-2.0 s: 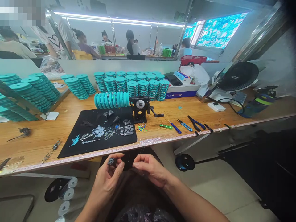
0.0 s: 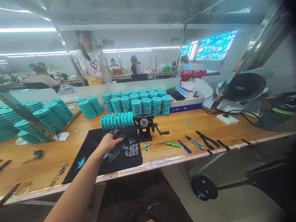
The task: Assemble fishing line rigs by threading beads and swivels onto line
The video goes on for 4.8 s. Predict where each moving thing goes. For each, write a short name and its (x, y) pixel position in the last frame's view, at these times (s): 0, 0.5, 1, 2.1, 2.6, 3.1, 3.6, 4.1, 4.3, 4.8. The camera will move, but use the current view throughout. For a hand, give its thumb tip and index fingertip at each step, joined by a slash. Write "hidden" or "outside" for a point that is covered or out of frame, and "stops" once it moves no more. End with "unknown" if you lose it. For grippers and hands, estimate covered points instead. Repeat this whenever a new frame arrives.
bunch of grey-blue beads: hidden hidden (98, 156) (119, 216) outside outside outside outside stops
left hand: (123, 138)/(120, 140) (121, 136)/(120, 135) (105, 158)/(105, 160) (127, 217)/outside (126, 220)/outside (127, 221)/outside (127, 220)/outside outside stops

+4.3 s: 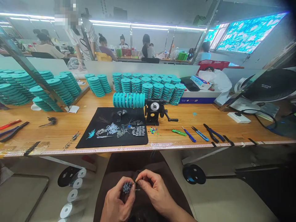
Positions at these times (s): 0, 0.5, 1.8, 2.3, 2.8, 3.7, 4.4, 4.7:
bunch of grey-blue beads: (127, 187) (127, 188) (127, 186) (127, 189) (126, 189) (132, 183) (122, 184) (112, 180)
thin clear fishing line: (135, 183) (135, 183) (135, 184) (136, 182) (136, 183) (139, 181) (137, 183) (142, 176)
left hand: (135, 186)/(134, 190) (135, 185)/(134, 191) (136, 185)/(135, 191) (135, 186)/(134, 192) (134, 186)/(134, 190) (140, 184)/(139, 192) (139, 183)/(136, 189) (128, 179)/(128, 184)
right hand: (138, 180)/(137, 185) (139, 181)/(137, 185) (137, 183)/(136, 186) (140, 179)/(138, 182) (139, 181)/(137, 184) (140, 179)/(141, 183) (141, 188)/(139, 187) (150, 181)/(150, 179)

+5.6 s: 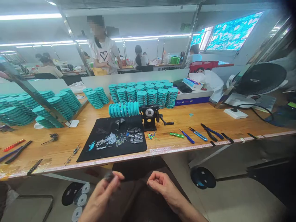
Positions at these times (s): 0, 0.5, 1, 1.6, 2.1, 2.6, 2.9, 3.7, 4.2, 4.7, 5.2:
bunch of grey-blue beads: (109, 177) (116, 128) hidden hidden hidden hidden hidden hidden hidden hidden hidden
fanned bunch of dark beads on wires: hidden hidden hidden hidden (135, 126) (105, 136) (133, 175) (137, 186) (135, 189) (132, 190) (134, 190)
thin clear fishing line: (143, 181) (152, 173) (149, 179) hidden hidden hidden hidden (143, 186) (141, 188) stops
left hand: (117, 175)/(120, 175) (121, 130)/(119, 131) (115, 133)/(115, 133) (135, 132)/(133, 135) (135, 129)/(132, 132) (108, 140)/(113, 143) (136, 185)/(138, 191) (142, 190)/(142, 195) (143, 189)/(141, 197) (141, 189)/(140, 201) (142, 189)/(139, 198)
right hand: (148, 181)/(151, 186) (157, 170)/(157, 173) (150, 176)/(152, 179) (144, 203)/(147, 203) unknown

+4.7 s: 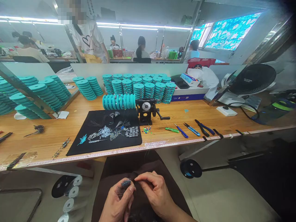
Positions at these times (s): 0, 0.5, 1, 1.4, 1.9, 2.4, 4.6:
fanned bunch of dark beads on wires: (126, 184) (128, 183) (129, 181) (117, 192) (113, 185) (92, 178) hidden
thin clear fishing line: (134, 181) (134, 182) (136, 179) (135, 182) (137, 181) (131, 173) hidden
left hand: (135, 183)/(135, 193) (137, 182)/(133, 190) (140, 182)/(138, 191) (137, 184)/(135, 190) (131, 180)/(129, 186) (112, 171)/(110, 171) (108, 131)/(109, 133)
right hand: (139, 181)/(134, 183) (137, 184)/(132, 184) (138, 179)/(137, 182) (135, 184)/(133, 181) (142, 183)/(142, 182) (147, 163)/(138, 177) (140, 187)/(142, 187)

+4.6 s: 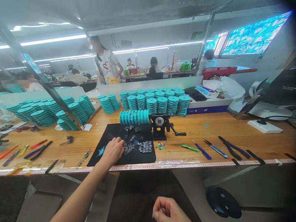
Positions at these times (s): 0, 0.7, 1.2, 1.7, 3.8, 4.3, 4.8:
light blue line snips: (216, 149) (216, 149) (216, 149) (216, 149) (218, 147) (168, 215) hidden
thin clear fishing line: hidden (149, 209) (149, 210) (150, 211) hidden hidden outside
small metal swivel: hidden (144, 204) (147, 206) (149, 209) hidden hidden hidden
left hand: (123, 146)/(123, 147) (143, 201)/(144, 210) (147, 204)/(147, 216) (148, 206)/(149, 215) unknown
right hand: (153, 217)/(157, 217) (154, 214)/(153, 219) (155, 215)/(154, 221) (155, 215)/outside (214, 144)/(214, 146) (166, 212)/outside (177, 190)/(179, 202)

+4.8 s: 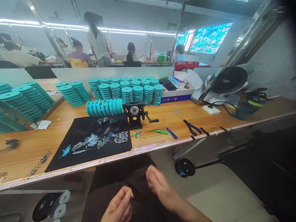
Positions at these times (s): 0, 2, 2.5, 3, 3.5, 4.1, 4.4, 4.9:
thin clear fishing line: (133, 200) hidden (125, 183) (126, 187) (126, 187) (126, 189) (126, 192) (127, 192)
small teal plastic piece: hidden (61, 153) (96, 172) (127, 190) hidden hidden hidden hidden
left hand: (130, 191)/(132, 199) (62, 153)/(60, 155) (91, 169)/(88, 170) (125, 190)/(122, 192) (127, 189)/(128, 194) (121, 188)/(121, 184) (123, 189)/(122, 190) (124, 189)/(123, 186)

